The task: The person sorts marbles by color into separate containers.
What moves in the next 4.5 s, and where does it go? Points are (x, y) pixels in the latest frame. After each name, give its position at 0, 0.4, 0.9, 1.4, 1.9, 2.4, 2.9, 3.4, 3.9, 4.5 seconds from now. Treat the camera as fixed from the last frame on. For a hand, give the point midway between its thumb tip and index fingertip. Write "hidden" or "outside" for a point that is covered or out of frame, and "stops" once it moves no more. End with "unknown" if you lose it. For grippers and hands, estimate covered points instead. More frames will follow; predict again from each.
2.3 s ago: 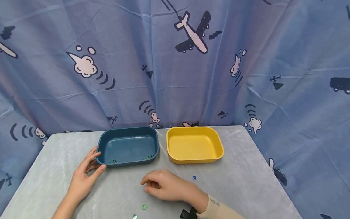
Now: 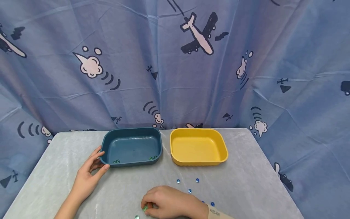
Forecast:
green glass marble: (145, 208) (143, 204) (140, 193) (137, 179) (141, 166) (142, 157) (144, 150) (117, 143) stops
right hand: (149, 210) (148, 205) (145, 193) (144, 177) (148, 165) (150, 156) (152, 148) (154, 147) stops

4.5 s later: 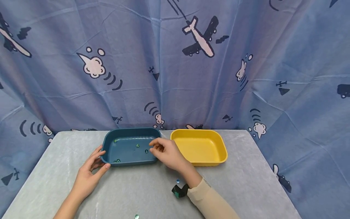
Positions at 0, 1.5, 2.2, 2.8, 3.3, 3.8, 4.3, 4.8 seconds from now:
green glass marble: (137, 216) (137, 216) (137, 216) (137, 216) (137, 216) (137, 215) (136, 211) (138, 196)
right hand: (155, 148) (143, 193) (138, 211) (140, 216) (142, 217) (141, 217) (141, 213) (142, 199)

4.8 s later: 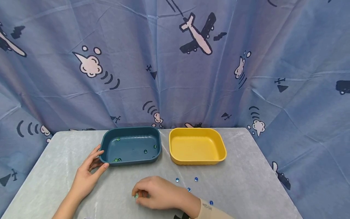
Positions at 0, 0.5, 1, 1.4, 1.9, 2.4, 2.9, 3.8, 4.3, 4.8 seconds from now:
green glass marble: (136, 196) (139, 181) (145, 166) (149, 156) (153, 150) (152, 150) (153, 141) stops
right hand: (141, 198) (144, 183) (148, 169) (153, 158) (157, 152) (157, 151) (158, 152) (162, 150) (182, 143) (213, 141)

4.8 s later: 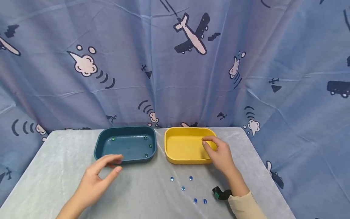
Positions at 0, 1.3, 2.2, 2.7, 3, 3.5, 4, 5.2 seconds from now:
blue glass marble: (172, 179) (172, 179) (172, 178) (172, 178) (172, 177) (172, 177) (174, 175) (178, 153)
left hand: (129, 162) (180, 177) (179, 179) (179, 178) (180, 178) (179, 178) (180, 177) (184, 156)
right hand: (208, 141) (216, 146) stops

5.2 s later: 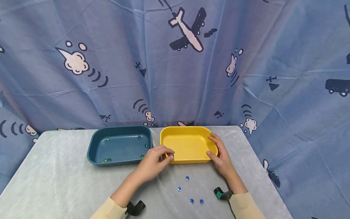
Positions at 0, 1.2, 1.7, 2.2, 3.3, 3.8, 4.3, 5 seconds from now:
blue glass marble: (172, 155) (200, 139) stops
left hand: (180, 156) (179, 152) (181, 157) (183, 167) (190, 190) stops

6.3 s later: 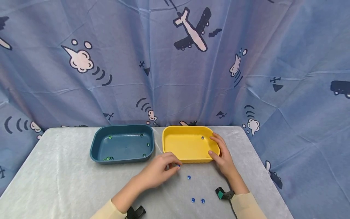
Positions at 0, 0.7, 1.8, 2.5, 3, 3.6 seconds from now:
blue glass marble: (178, 166) (177, 154) (210, 146) stops
left hand: (187, 166) (184, 154) (184, 155) (196, 167) (204, 178) (202, 180)

